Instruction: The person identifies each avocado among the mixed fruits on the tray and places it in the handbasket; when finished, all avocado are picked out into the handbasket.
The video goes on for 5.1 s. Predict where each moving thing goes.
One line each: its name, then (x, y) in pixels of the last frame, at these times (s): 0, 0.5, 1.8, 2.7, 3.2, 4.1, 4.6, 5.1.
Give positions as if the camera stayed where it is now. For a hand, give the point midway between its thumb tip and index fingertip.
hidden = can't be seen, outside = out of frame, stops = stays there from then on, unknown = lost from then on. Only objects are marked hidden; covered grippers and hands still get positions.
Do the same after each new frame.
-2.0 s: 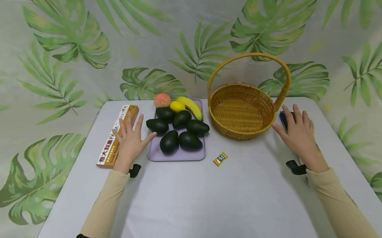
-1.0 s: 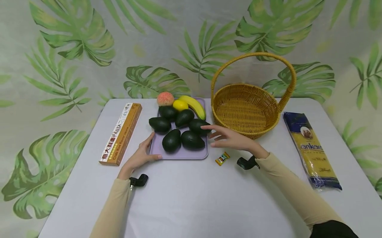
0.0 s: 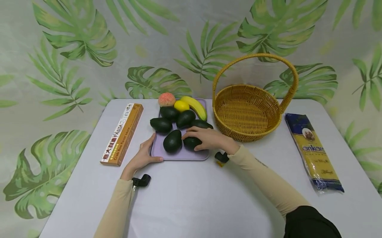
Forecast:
dark green avocado: (194, 141) (208, 132) (235, 98) (233, 104) stops
dark green avocado: (173, 141) (173, 141) (173, 141) (173, 141) (173, 141) (173, 141) (173, 142) (189, 138)
right hand: (191, 144) (207, 129) (237, 91) (242, 95) (229, 107) (179, 135) (171, 139) (187, 135)

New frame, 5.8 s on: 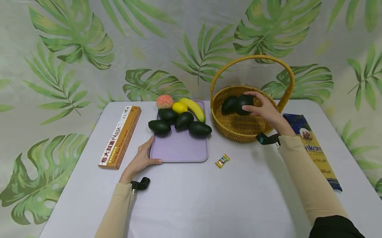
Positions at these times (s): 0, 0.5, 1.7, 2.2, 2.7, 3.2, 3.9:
dark green avocado: (244, 104) (249, 102) (250, 109) stops
dark green avocado: (200, 130) (200, 130) (200, 130) (200, 130) (200, 130) (199, 131) (217, 116)
right hand: (245, 100) (248, 96) (250, 100) (217, 114) (197, 130) (197, 132) (218, 111)

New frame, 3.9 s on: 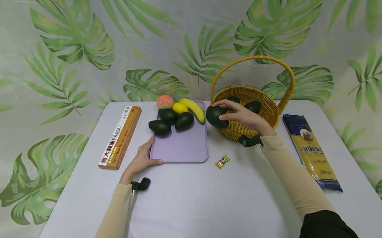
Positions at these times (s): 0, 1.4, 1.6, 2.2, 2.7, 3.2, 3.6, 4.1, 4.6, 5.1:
dark green avocado: (184, 121) (184, 121) (184, 121) (184, 121) (184, 121) (184, 121) (183, 121) (186, 121) (213, 114) (246, 109)
right hand: (219, 111) (225, 112) (227, 112) (232, 106) (205, 115) (190, 118) (183, 117) (184, 116) (212, 109) (246, 104)

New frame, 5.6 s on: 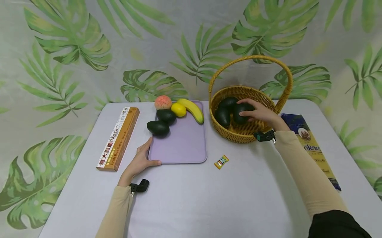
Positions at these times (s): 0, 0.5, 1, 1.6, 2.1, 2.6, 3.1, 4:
dark green avocado: (158, 128) (158, 128) (158, 128) (158, 128) (158, 128) (158, 128) (160, 130) (237, 114)
right hand: (241, 108) (236, 113) (245, 108) (208, 117) (177, 125) (159, 129) (160, 131) (239, 110)

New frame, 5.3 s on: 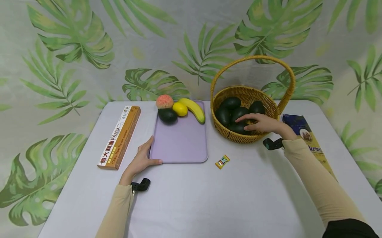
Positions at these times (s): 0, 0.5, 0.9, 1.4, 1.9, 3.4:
dark green avocado: (168, 116) (168, 116) (168, 116) (168, 116) (168, 115) (256, 112)
right hand: (242, 124) (236, 115) (205, 117) (179, 115) (167, 115) (260, 106)

